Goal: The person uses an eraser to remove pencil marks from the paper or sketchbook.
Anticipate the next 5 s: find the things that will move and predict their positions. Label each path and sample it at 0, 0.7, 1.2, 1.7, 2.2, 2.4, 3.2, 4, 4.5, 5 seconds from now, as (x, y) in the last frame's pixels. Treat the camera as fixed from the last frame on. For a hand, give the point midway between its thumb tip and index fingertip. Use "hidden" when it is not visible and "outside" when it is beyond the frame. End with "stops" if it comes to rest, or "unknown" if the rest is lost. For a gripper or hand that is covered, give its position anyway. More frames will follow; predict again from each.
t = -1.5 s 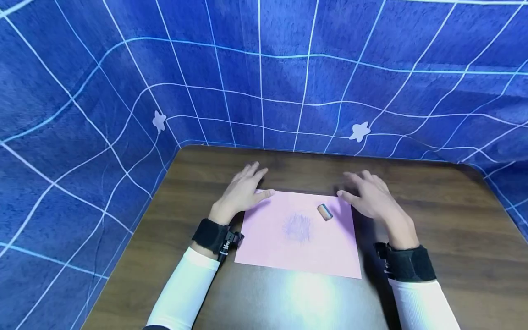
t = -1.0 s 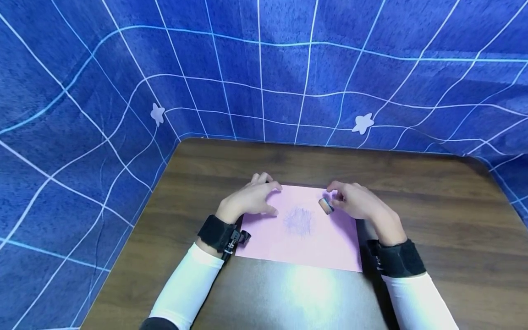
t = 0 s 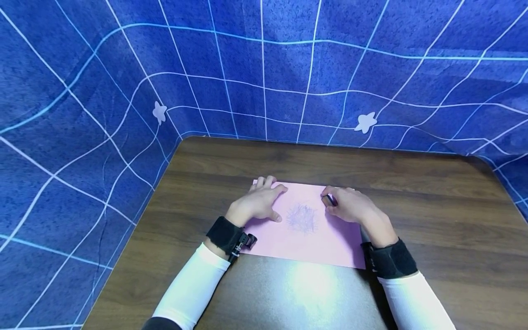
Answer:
small tan eraser with dark blue sleeve: (328, 200) (308, 207) (308, 207) (307, 208) (292, 216) (287, 216) (301, 215) (289, 216) (296, 217) (314, 214)
left hand: (279, 205) (279, 205) (279, 209) (280, 217) stops
right hand: (320, 204) (300, 208) (301, 213) (299, 211) (290, 219) (282, 219) (293, 220) (282, 220) (289, 221) (307, 221)

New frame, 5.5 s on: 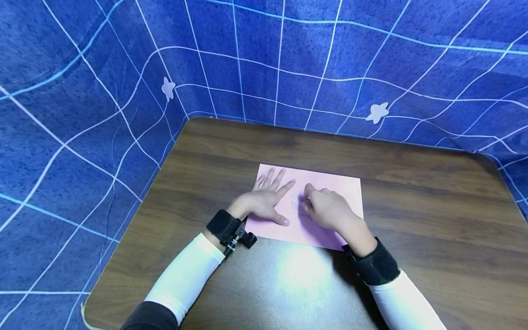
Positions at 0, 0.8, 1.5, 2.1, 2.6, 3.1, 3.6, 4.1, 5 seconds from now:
small tan eraser with dark blue sleeve: (305, 202) (310, 205) (321, 205) (296, 207) (317, 204) (317, 203) (291, 210) (312, 204) (298, 209)
right hand: (300, 203) (303, 213) (316, 205) (288, 210) (309, 206) (312, 203) (284, 214) (304, 207) (290, 211)

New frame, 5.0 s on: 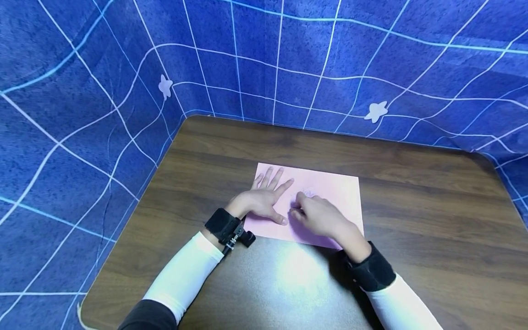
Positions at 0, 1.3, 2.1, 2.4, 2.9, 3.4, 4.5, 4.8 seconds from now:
small tan eraser with dark blue sleeve: (296, 208) (317, 205) (321, 209) (328, 209) (303, 210) (311, 212) (310, 212) (314, 213)
right hand: (289, 211) (311, 211) (313, 215) (321, 214) (295, 212) (302, 218) (300, 217) (306, 220)

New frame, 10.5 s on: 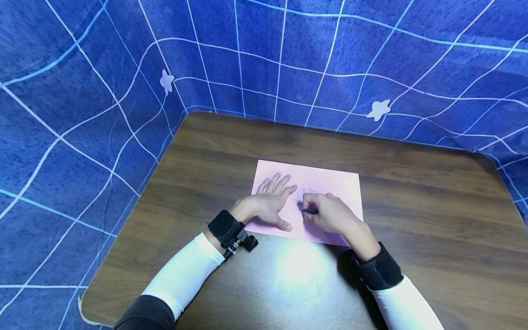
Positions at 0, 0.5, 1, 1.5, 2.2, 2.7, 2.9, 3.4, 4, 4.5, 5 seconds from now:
small tan eraser with dark blue sleeve: (309, 210) (331, 206) (310, 209) (321, 208) (310, 209) (322, 207) (328, 205) (311, 205) (303, 209) (323, 205) (323, 203)
right hand: (302, 216) (325, 212) (302, 213) (315, 214) (302, 213) (314, 212) (321, 211) (301, 207) (295, 214) (316, 212) (316, 206)

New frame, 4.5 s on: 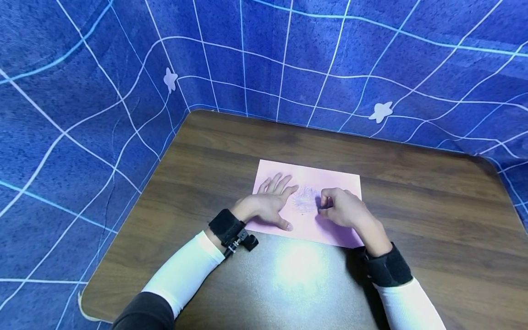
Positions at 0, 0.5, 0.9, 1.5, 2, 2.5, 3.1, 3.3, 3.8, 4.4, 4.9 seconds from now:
small tan eraser with dark blue sleeve: (324, 205) (324, 203) (304, 209) (322, 204) (322, 207) (302, 199) (302, 201) (302, 202) (317, 201) (292, 199) (302, 200)
right hand: (317, 212) (317, 206) (295, 214) (315, 211) (312, 210) (297, 202) (295, 205) (297, 206) (313, 202) (287, 201) (295, 200)

